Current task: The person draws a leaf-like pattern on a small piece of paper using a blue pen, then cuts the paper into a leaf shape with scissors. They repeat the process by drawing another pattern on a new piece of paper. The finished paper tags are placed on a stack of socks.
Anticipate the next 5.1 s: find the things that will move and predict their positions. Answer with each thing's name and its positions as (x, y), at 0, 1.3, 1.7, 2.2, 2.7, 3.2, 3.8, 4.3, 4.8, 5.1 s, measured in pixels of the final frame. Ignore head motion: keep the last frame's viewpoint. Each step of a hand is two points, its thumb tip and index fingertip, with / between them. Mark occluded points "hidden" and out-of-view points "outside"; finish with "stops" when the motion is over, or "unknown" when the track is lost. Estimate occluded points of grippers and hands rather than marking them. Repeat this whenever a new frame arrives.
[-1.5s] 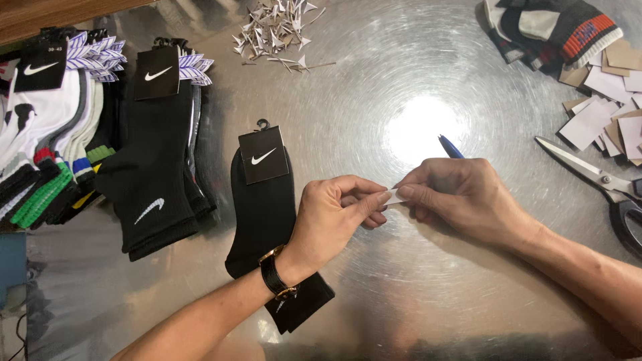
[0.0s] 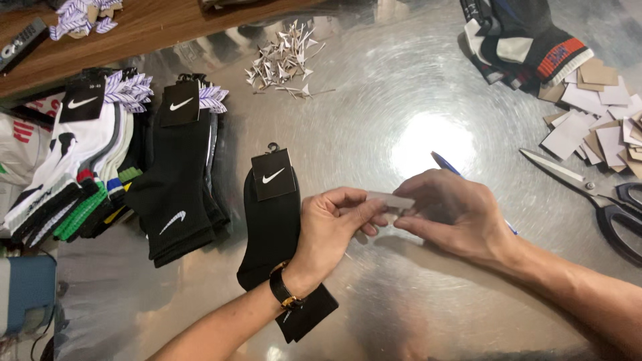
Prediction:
small white paper piece: (390, 202) (362, 200) (326, 185) (379, 160) (396, 88) (406, 106) stops
blue ballpoint pen: (471, 191) (469, 118) (493, 103) stops
black-handled scissors: (592, 191) (592, 191) (565, 175) outside (451, 152) (429, 164) (430, 166) (430, 161) stops
left hand: (374, 205)/(379, 202) (358, 196)/(361, 188) (323, 182)/(324, 171) (363, 176)/(365, 170) (391, 109)/(388, 90) (404, 121)/(401, 103) (405, 124)/(405, 105) (404, 124)/(404, 105) (402, 125)/(402, 107) (400, 122)/(400, 106)
right hand: (404, 220)/(403, 195) (492, 152)/(496, 129) (605, 215)/(604, 191) outside (478, 200)/(415, 156) (437, 211)/(405, 172) (437, 212)/(410, 180) (435, 209)/(412, 183) (427, 202)/(416, 191) (421, 198)/(415, 193)

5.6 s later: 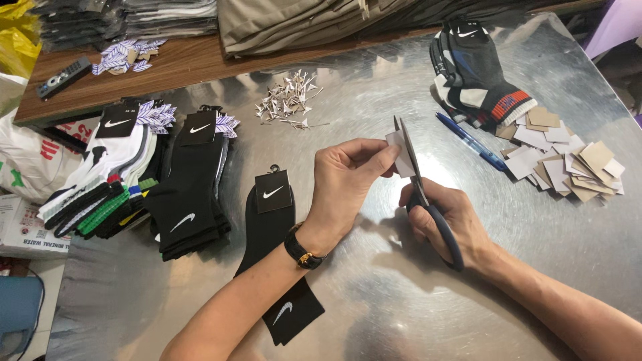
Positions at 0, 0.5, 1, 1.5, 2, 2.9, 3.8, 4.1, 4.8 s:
small white paper piece: (400, 153) (397, 156) (395, 154) (398, 162) (396, 157) (399, 158) (386, 168) (380, 170) (415, 187)
black-handled scissors: (418, 186) (415, 187) (425, 185) (413, 189) (411, 186) (417, 189) (420, 195) (422, 193) (448, 157)
left hand: (394, 154)/(396, 151) (391, 154)/(393, 153) (393, 161)/(394, 147) (394, 163)/(398, 154) (391, 159)/(396, 152) (396, 158)/(398, 152) (385, 164)/(388, 158) (381, 164)/(385, 158) (406, 193)/(411, 182)
right hand: (409, 210)/(405, 210) (405, 209)/(405, 214) (425, 208)/(399, 195) (408, 213)/(397, 198) (398, 211)/(397, 195) (405, 211)/(402, 210) (418, 218)/(418, 224) (418, 217)/(422, 222) (432, 182)/(419, 172)

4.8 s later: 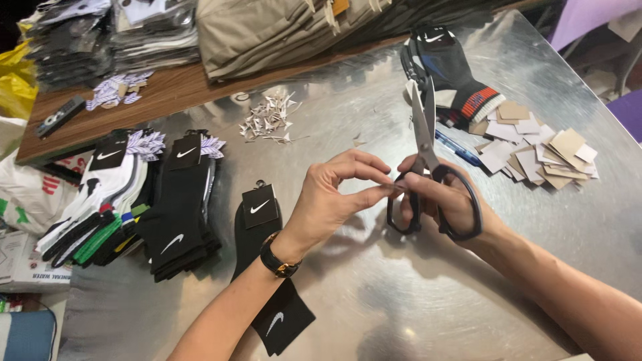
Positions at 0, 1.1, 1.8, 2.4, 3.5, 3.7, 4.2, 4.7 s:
small white paper piece: (395, 187) (373, 149) (366, 145) (366, 145) (365, 148) (365, 149) (364, 145) (384, 162)
black-handled scissors: (426, 155) (402, 189) (393, 186) (394, 185) (397, 188) (397, 189) (399, 183) (450, 142)
left hand: (384, 193)/(389, 183) (371, 160)/(366, 143) (366, 157)/(362, 142) (367, 158)/(362, 142) (364, 158)/(361, 142) (364, 157)/(361, 142) (365, 156)/(362, 140) (378, 174)/(384, 159)
right hand: (412, 181)/(401, 171) (403, 213)/(380, 198) (389, 211)/(384, 206) (388, 211)/(385, 209) (391, 211)/(392, 215) (390, 210)/(392, 217) (404, 205)/(382, 202) (410, 178)/(414, 152)

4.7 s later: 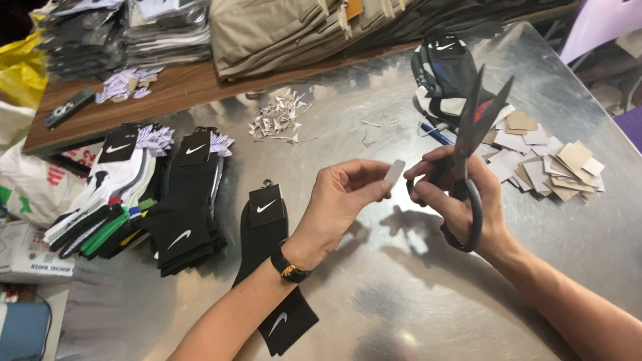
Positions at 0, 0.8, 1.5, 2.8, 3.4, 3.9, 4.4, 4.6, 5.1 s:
small white paper piece: (394, 173) (403, 180) (399, 180) (399, 182) (396, 181) (387, 168) (415, 189) (410, 184) (376, 160)
black-handled scissors: (461, 155) (454, 154) (448, 157) (461, 152) (452, 159) (442, 172) (465, 154) (467, 149) (428, 184)
left hand: (388, 185)/(394, 170) (402, 190)/(404, 187) (397, 188)/(400, 186) (401, 190)/(404, 185) (396, 187)/(398, 185) (385, 175)/(386, 172) (401, 196)/(415, 182) (411, 195)/(418, 183) (378, 165)/(384, 159)
right hand: (420, 190)/(425, 164) (417, 188)/(425, 167) (415, 187)/(422, 167) (421, 183)/(431, 159) (415, 188)/(424, 165) (421, 195)/(416, 179) (432, 180)/(437, 158) (431, 177)/(440, 156) (437, 206)/(403, 191)

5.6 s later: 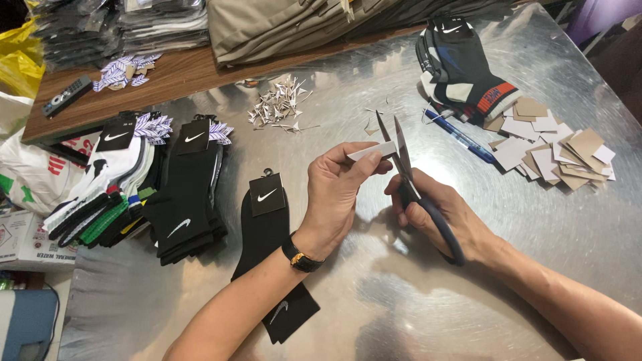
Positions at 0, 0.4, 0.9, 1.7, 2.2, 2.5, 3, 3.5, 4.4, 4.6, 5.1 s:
small white paper piece: (372, 151) (375, 152) (372, 152) (373, 156) (373, 157) (372, 158) (367, 159) (363, 163) (358, 157) (338, 144) (344, 200)
black-handled scissors: (407, 180) (405, 178) (405, 178) (407, 182) (406, 181) (407, 181) (405, 182) (407, 188) (424, 161) (451, 187) (465, 190)
left hand: (375, 157)/(380, 149) (377, 158)/(382, 148) (374, 157)/(381, 148) (376, 162)/(380, 151) (376, 161)/(381, 150) (375, 161)/(380, 151) (370, 162)/(376, 155) (369, 167)/(373, 164) (356, 159)/(367, 157) (329, 146)/(347, 149) (334, 206)/(344, 198)
right hand: (408, 210)/(389, 195) (401, 208)/(393, 197) (405, 199)/(393, 204) (411, 208)/(393, 200) (406, 207)/(395, 199) (407, 207)/(398, 204) (416, 211)/(408, 210) (417, 220)/(416, 214) (425, 193)/(427, 172) (452, 207)/(450, 177) (399, 157)/(414, 113)

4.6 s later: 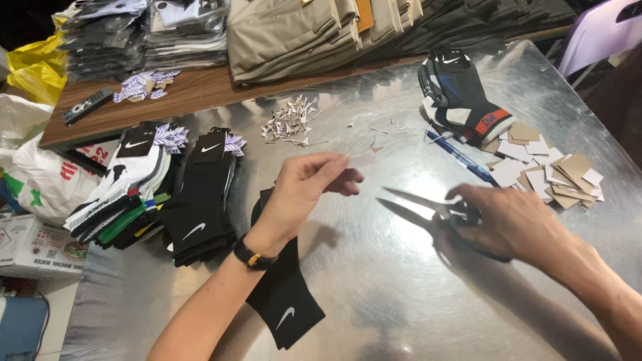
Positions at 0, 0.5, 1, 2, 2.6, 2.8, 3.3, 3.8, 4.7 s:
small white paper piece: (348, 163) (349, 216) (378, 225) (355, 241) (349, 248) (355, 245) (366, 243) (384, 241) (377, 238)
blue ballpoint pen: (460, 158) (460, 158) (460, 158) (460, 158) (502, 146) (536, 175) (518, 171) (384, 167) (378, 191)
black-handled scissors: (449, 210) (463, 213) stops
left hand: (340, 165)/(355, 169) (340, 222)/(348, 215) (368, 238)/(371, 233) (356, 244)/(359, 246) (352, 259)/(342, 231) (353, 252)/(346, 242) (380, 299)/(383, 260) (390, 297)/(382, 251) (385, 288)/(378, 251)
right hand: (450, 228)/(448, 201) (401, 180)/(415, 140) (362, 157)/(391, 124) (524, 157)/(527, 148) (460, 184)/(464, 180) (472, 206)/(477, 204) (513, 174)/(499, 176) (425, 187)/(424, 192) (402, 240)/(408, 234)

